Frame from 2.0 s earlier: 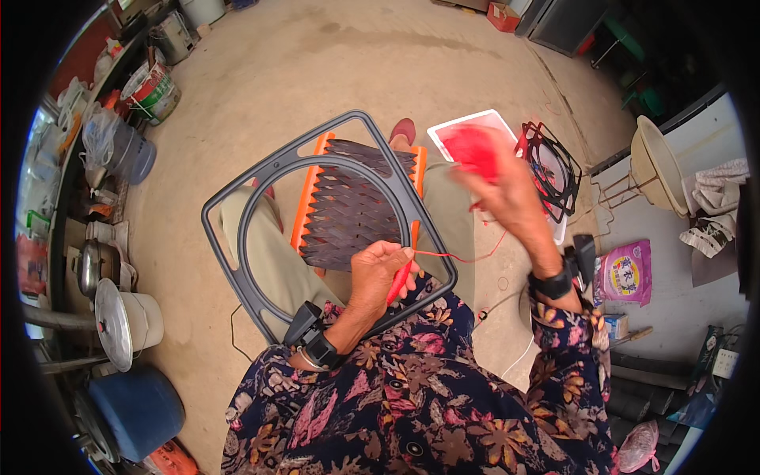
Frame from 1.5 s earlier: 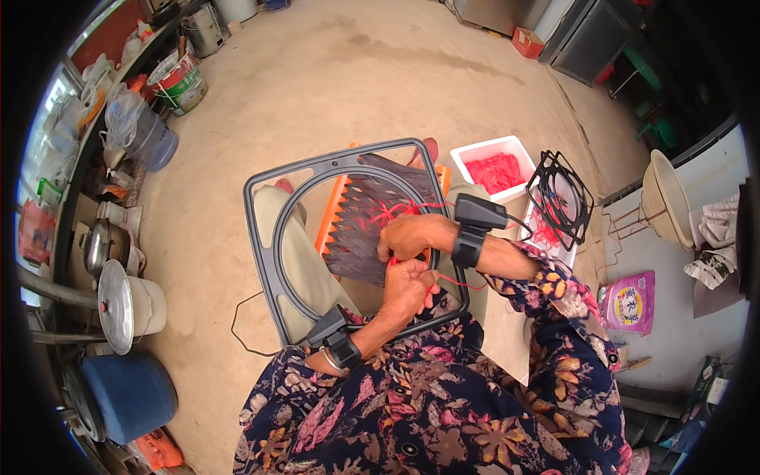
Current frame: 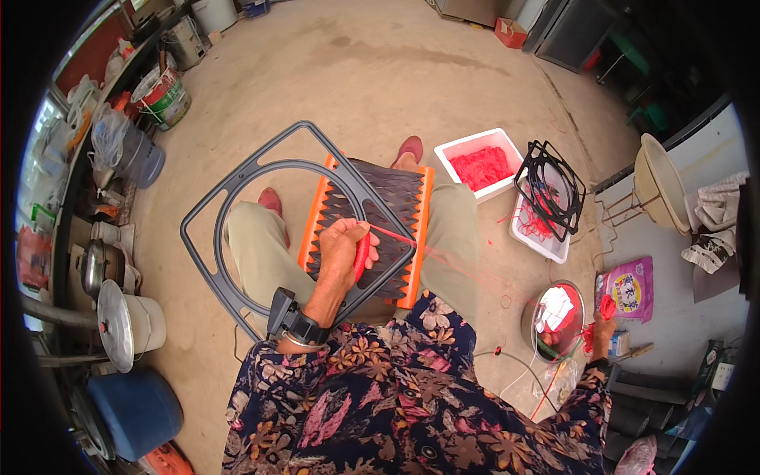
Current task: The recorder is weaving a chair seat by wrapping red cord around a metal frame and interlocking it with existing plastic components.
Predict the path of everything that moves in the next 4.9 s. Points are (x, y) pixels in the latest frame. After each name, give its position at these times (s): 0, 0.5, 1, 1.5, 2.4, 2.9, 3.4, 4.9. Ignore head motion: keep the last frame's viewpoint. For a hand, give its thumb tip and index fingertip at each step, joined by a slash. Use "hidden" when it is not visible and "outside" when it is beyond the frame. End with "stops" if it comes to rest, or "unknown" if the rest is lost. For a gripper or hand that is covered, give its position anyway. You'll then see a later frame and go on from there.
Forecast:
dark square metal frame with inner ring: (297, 237) (307, 237) (324, 247) (334, 243) (299, 234) (299, 228) (306, 230) (307, 224)
bundle of red cord: (603, 315) (453, 273) (481, 210) (364, 271) (407, 245) (607, 325) (451, 282) (387, 237)
left hand: (364, 223)/(366, 230) (374, 230)/(376, 235) (403, 254)/(401, 260) (411, 261)/(415, 268) (376, 229)/(376, 235) (372, 221)/(373, 227) (381, 226)/(381, 232) (388, 226)/(385, 231)
right hand: (599, 307)/(601, 309) (439, 278)/(441, 269) (484, 213)/(479, 192) (378, 254)/(366, 254) (427, 261)/(420, 243) (614, 309)/(608, 311) (450, 264)/(447, 269) (409, 253)/(405, 250)

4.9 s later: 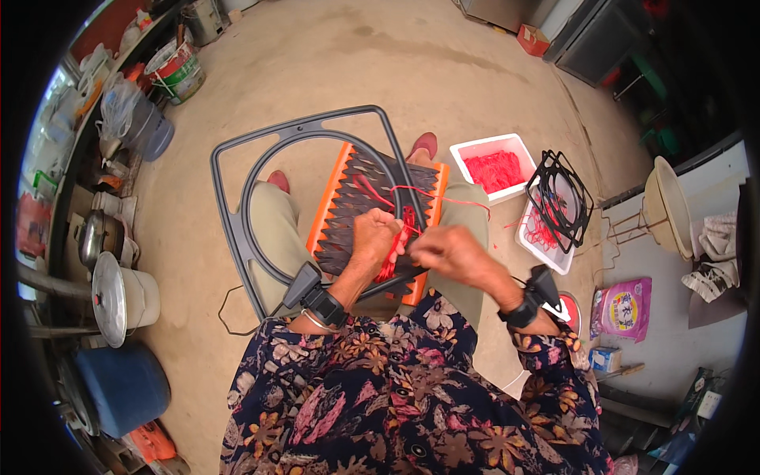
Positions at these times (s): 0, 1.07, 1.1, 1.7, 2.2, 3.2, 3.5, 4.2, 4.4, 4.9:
dark square metal frame with inner ring: (321, 210) (312, 219) (313, 219) (300, 213) (312, 214) (317, 226) (330, 228) (382, 207) (384, 208) (372, 214)
bundle of red cord: (401, 232) (422, 236) (423, 237) (576, 301) (574, 333) (510, 333) (495, 324) (496, 317) (503, 310) (545, 287)
left hand: (402, 221)/(399, 225) (390, 228)/(389, 229) (389, 228)/(389, 229) (370, 219)/(368, 219) (372, 221)/(366, 226) (353, 228)/(351, 233) (362, 232)/(360, 239) (407, 228)/(404, 231) (412, 224)/(410, 227) (419, 224)/(417, 228)
right hand: (422, 250)/(418, 246) (430, 249)/(419, 239) (432, 248)/(420, 239) (566, 302)/(570, 291) (576, 335)/(581, 329) (505, 328)/(506, 327) (493, 318)/(497, 317) (491, 317)/(492, 318) (499, 306)/(496, 308) (544, 282)/(541, 289)

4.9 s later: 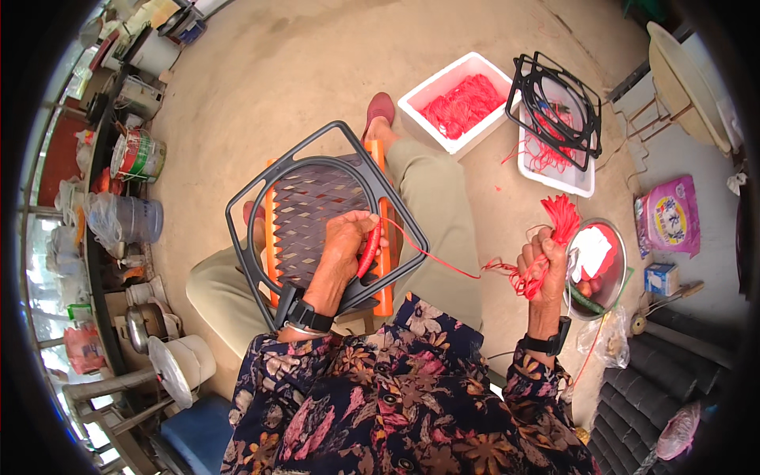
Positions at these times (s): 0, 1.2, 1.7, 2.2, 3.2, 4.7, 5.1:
dark square metal frame with inner ring: (321, 228) hidden (355, 191) (427, 247) (361, 231) (357, 235) (357, 237)
bundle of red cord: (550, 243) (527, 254) (491, 235) (431, 236) (562, 252) (449, 276) (431, 285)
right hand: (546, 238)/(546, 246) (522, 249)/(522, 246) (474, 206)/(475, 206) (419, 249)/(416, 239) (565, 242)/(563, 234) (442, 292)/(432, 249) (425, 301)/(427, 254)

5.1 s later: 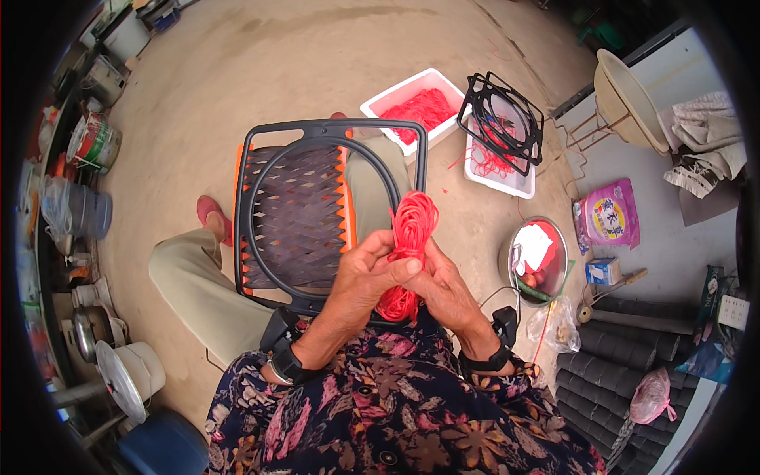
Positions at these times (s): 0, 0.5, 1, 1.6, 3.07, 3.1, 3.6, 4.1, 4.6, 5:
bundle of red cord: (407, 253) (395, 252) (400, 272) (406, 273) (414, 298) (413, 298) (385, 263) (383, 273) (385, 280) (391, 271)
left hand: (415, 259)/(414, 237) (407, 264)/(407, 251) (414, 273)/(415, 266) (420, 266)/(415, 271) (417, 299)/(421, 298) (415, 299)/(420, 298) (378, 251)/(407, 245) (380, 266)/(400, 256) (373, 259)/(401, 272) (376, 249)/(407, 266)
right hand: (402, 269)/(400, 228) (433, 278)/(435, 244) (421, 254)/(423, 217) (431, 267)/(433, 201) (437, 274)/(443, 227) (436, 276)/(441, 230) (462, 239)/(463, 207) (401, 274)/(402, 266) (463, 281)/(444, 276) (485, 266)/(456, 235)

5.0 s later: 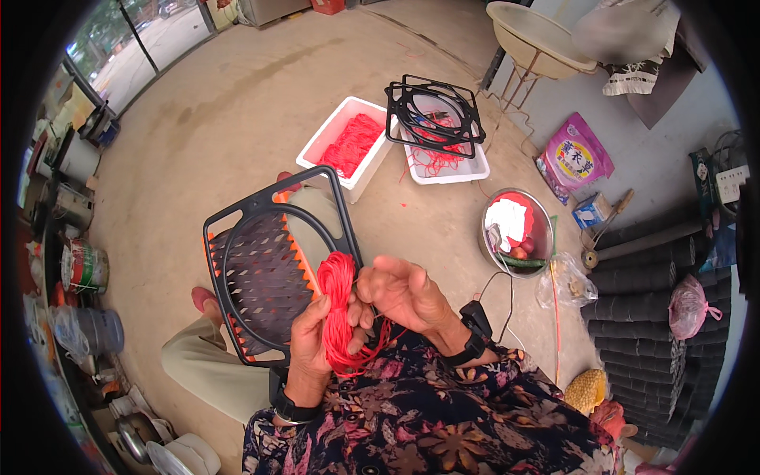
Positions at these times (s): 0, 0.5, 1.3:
bundle of red cord: (338, 309) (326, 298) (369, 316)
left hand: (319, 295)/(351, 299) (319, 284)/(330, 271) (365, 323)/(370, 304)
right hand: (419, 275)/(377, 258) (380, 299)/(374, 254) (378, 342)/(358, 300)

